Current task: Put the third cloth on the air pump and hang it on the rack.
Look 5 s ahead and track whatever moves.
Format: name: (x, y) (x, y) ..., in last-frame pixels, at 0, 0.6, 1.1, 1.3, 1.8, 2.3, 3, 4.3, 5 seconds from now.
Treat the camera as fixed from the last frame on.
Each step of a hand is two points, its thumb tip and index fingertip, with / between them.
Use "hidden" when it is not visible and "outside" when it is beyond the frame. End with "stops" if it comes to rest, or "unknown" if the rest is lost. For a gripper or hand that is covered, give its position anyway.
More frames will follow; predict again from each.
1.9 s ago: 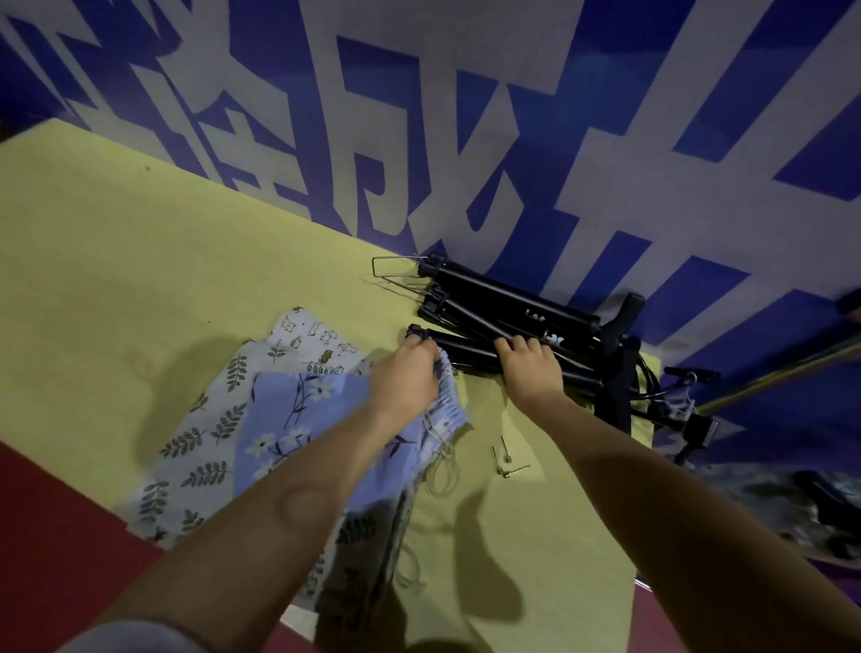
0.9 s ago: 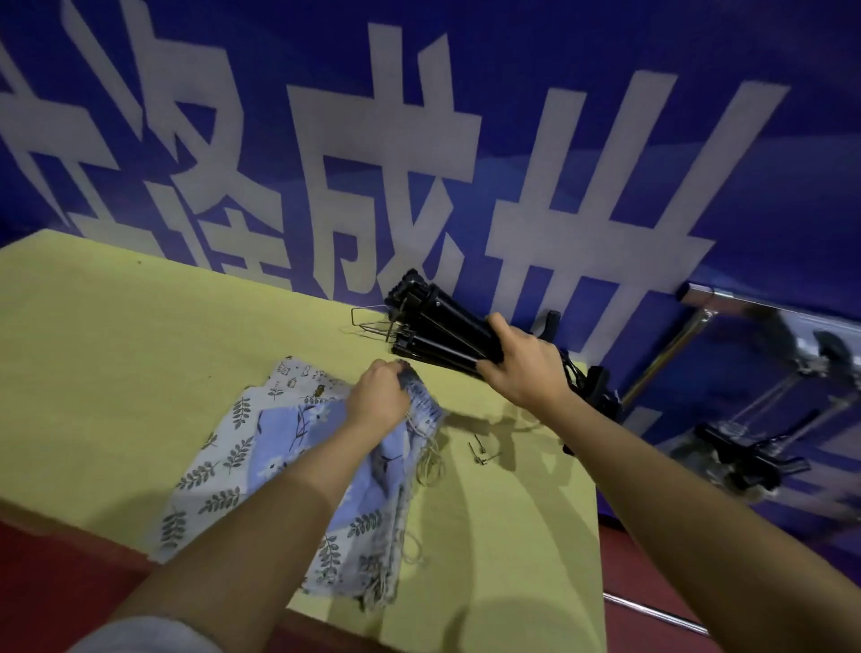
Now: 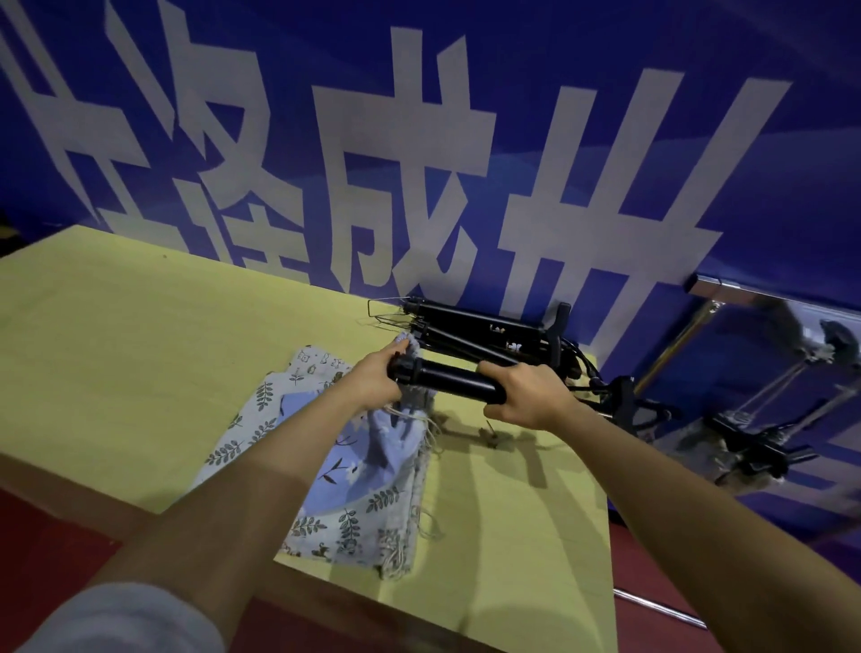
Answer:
blue floral drawstring bag: (363, 455) (368, 448) (377, 443) (381, 442) (391, 434) (407, 430) (412, 420) (402, 397) (397, 387)
black air pump: (511, 390) (505, 373) (476, 325) (466, 305) (446, 279) (470, 290) (413, 299) (419, 288) (428, 265)
left hand: (396, 390)/(407, 336) (417, 399)/(424, 351) (422, 366)/(412, 354) (422, 355)/(407, 351) (417, 344)/(401, 345) (434, 367)/(428, 324) (420, 310)/(409, 276) (428, 297)/(412, 294) (417, 263)/(427, 230)
right hand: (482, 400)/(479, 370) (475, 372)/(459, 354) (456, 367)/(455, 345) (453, 377)/(455, 356) (448, 353)/(437, 343) (443, 301)/(449, 298) (422, 347)/(422, 336) (471, 156)/(456, 174) (488, 127)/(459, 152)

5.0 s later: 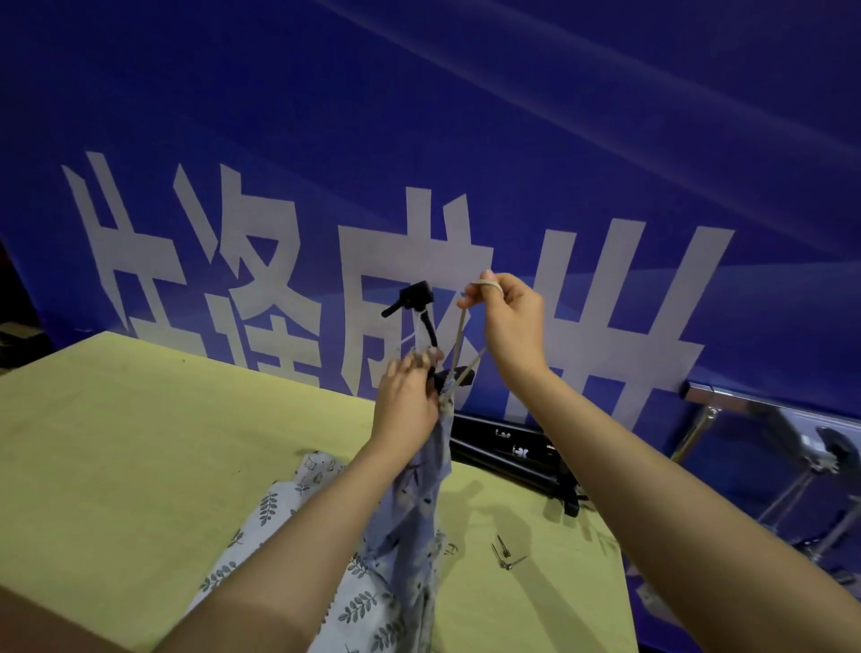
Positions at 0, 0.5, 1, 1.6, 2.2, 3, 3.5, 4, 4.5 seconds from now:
blue floral drawstring bag: (410, 505) (479, 473) (643, 539) outside outside outside outside outside outside
black air pump: (439, 381) (455, 340) (547, 369) outside outside outside outside outside outside
left hand: (429, 379)/(437, 349) (488, 349)/(473, 346) (624, 377)/(604, 380) outside outside outside outside outside (663, 478)/(669, 482)
right hand: (489, 273)/(466, 291) (526, 206)/(497, 226) (712, 230)/(672, 252) outside outside outside outside outside (710, 485)/(707, 494)

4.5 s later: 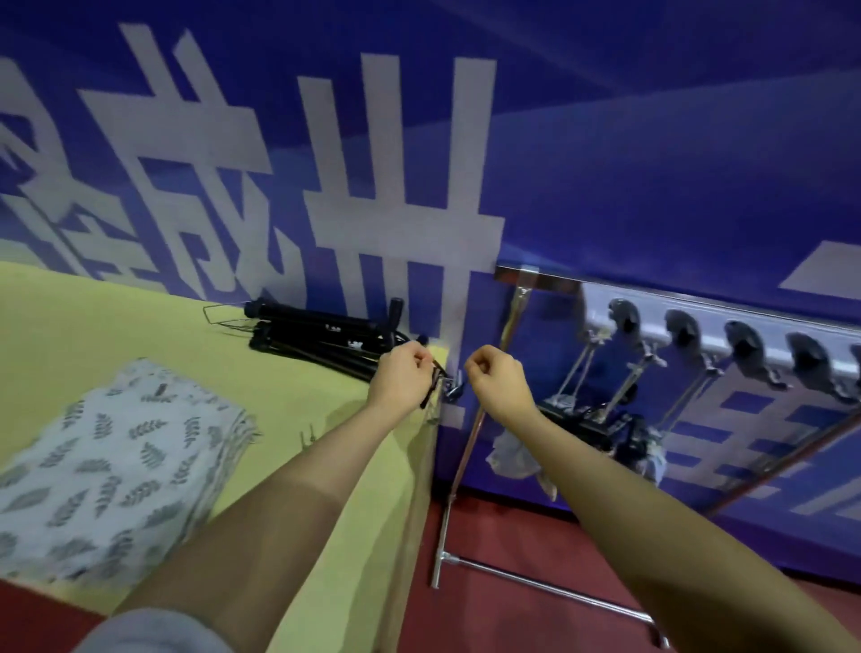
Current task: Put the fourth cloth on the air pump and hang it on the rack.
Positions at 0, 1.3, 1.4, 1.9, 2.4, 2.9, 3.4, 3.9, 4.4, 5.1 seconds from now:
leaf-print drawstring bag: (121, 471) (103, 463) (100, 450) (97, 427) (120, 404) (150, 423) (148, 425) (114, 421) (137, 404) (195, 386)
metal inflation needle: (317, 446) (317, 446) (317, 446) (317, 446) (317, 446) (317, 446) (307, 433) (257, 387) hidden hidden
left hand: (425, 361)/(433, 365) (221, 410)/(228, 412) (221, 394)/(225, 399) (210, 398)/(226, 366) (213, 389)/(235, 327) (220, 425)/(256, 368) (213, 424)/(257, 367) (193, 395)/(219, 333) (222, 350)/(233, 317) (231, 334)/(248, 312)
right hand: (471, 364)/(467, 373) (246, 411)/(251, 411) (242, 398)/(249, 402) (250, 354)/(248, 355) (270, 328)/(271, 330) (324, 444)/(324, 429) (317, 425)/(320, 429) (242, 395)/(238, 387) (293, 336)/(297, 328) (323, 328)/(323, 310)

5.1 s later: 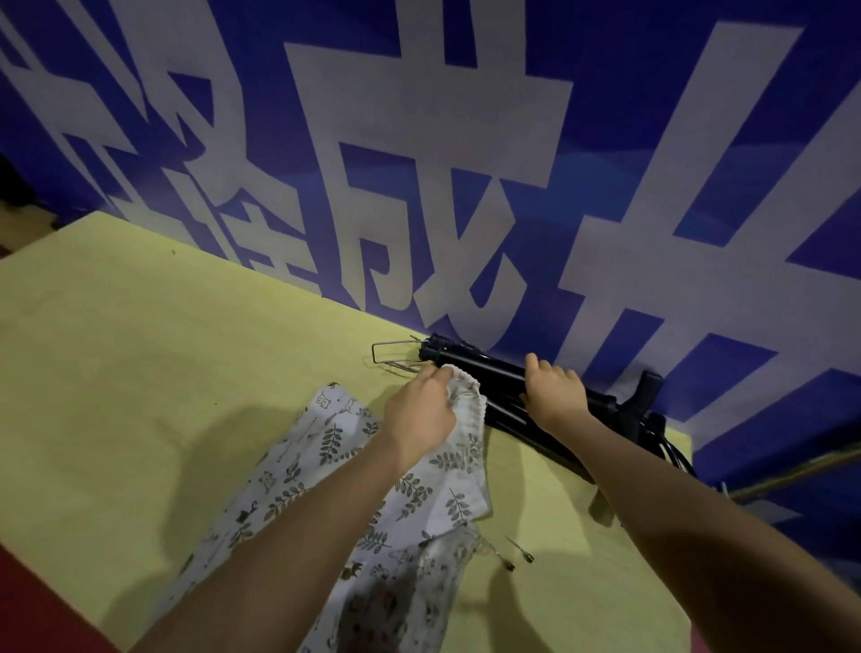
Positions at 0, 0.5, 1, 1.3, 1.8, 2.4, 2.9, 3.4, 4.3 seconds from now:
leaf-print drawstring bag: (390, 471) (386, 487) (388, 538) (361, 560) (336, 570) (381, 548) (390, 581) (409, 591) (391, 643)
black air pump with looped hose: (531, 380) (564, 370) (613, 437) (586, 507) (575, 521) (569, 443) (516, 382) (478, 387) (453, 480)
left hand: (433, 399)/(447, 364) (432, 410)/(446, 374) (444, 464)/(436, 382) (416, 478)/(423, 385) (415, 542)/(451, 443) (480, 473)/(460, 431) (466, 463)/(434, 440) (463, 474)/(423, 432) (425, 461)/(390, 377)
right hand: (530, 389)/(529, 362) (541, 391)/(558, 346) (600, 449)/(598, 372) (578, 507)/(554, 436) (545, 513)/(514, 456) (531, 476)/(518, 442) (454, 482)/(469, 481) (484, 453)/(473, 452) (430, 494)/(439, 447)

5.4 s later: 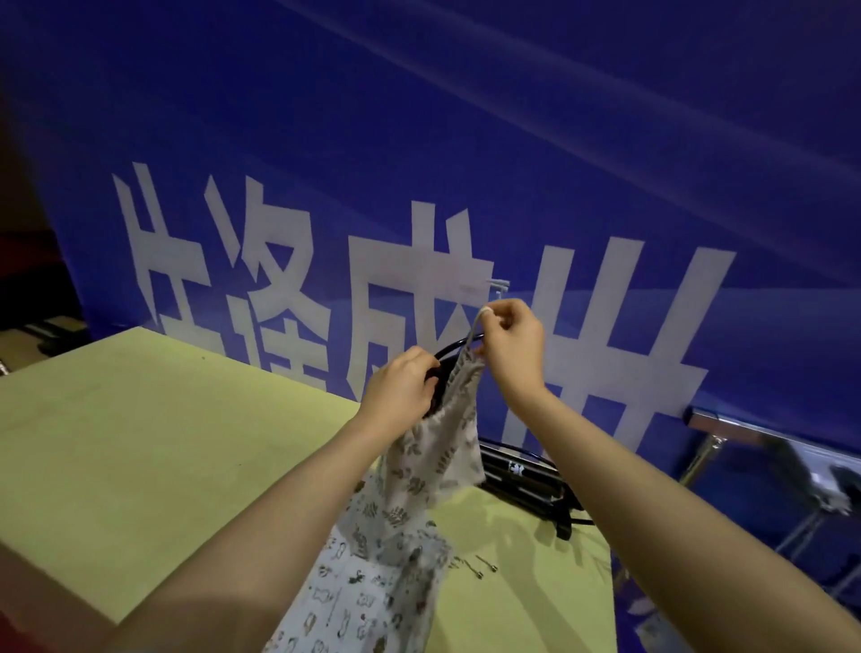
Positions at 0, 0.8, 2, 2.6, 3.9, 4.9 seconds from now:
leaf-print drawstring bag: (430, 458) (457, 489) (532, 511) (663, 555) outside outside
black air pump with looped hose: (441, 377) (480, 387) (505, 361) (651, 393) outside outside
left hand: (434, 368)/(436, 357) (479, 372)/(464, 383) (527, 373)/(508, 367) (763, 445)/(670, 433) outside outside
right hand: (487, 307)/(480, 313) (495, 288)/(497, 305) (585, 266)/(606, 300) (819, 316)/(839, 362) outside outside

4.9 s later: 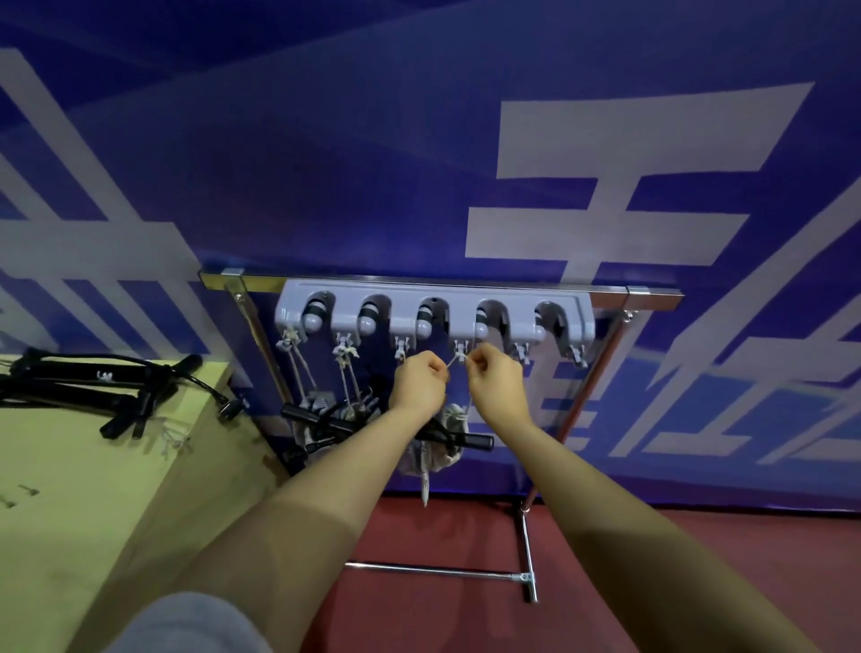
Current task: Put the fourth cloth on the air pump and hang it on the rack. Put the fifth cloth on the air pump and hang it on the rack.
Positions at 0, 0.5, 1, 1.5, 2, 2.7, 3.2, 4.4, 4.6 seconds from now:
leaf-print drawstring bag: (433, 455) (445, 468) (445, 468) (445, 468) hidden hidden hidden hidden hidden
metal inflation needle: (2, 503) (2, 503) (2, 503) (2, 503) (2, 503) (2, 503) (2, 503) outside hidden
left hand: (433, 374)/(447, 381) (370, 400)/(381, 396) (103, 479)/(104, 491) outside outside outside outside outside outside
right hand: (472, 359)/(466, 367) (418, 387)/(418, 391) (159, 468)/(145, 486) outside outside outside outside outside outside

